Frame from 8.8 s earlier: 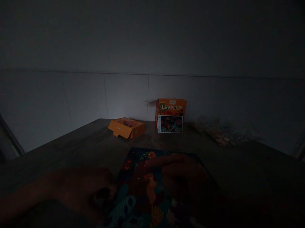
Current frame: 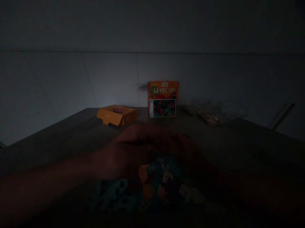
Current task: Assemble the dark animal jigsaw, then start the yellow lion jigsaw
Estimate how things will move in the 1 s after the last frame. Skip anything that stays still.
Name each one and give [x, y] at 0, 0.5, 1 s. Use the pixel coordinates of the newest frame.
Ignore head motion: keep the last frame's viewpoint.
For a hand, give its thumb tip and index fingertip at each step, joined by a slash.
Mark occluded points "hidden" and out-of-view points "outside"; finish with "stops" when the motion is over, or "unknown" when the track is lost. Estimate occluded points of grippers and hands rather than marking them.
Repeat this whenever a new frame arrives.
left hand: [149, 146]/[159, 139] [139, 159]/[145, 140] [134, 182]/[144, 151]
right hand: [171, 146]/[165, 142] [165, 162]/[160, 141] [198, 217]/[176, 162]

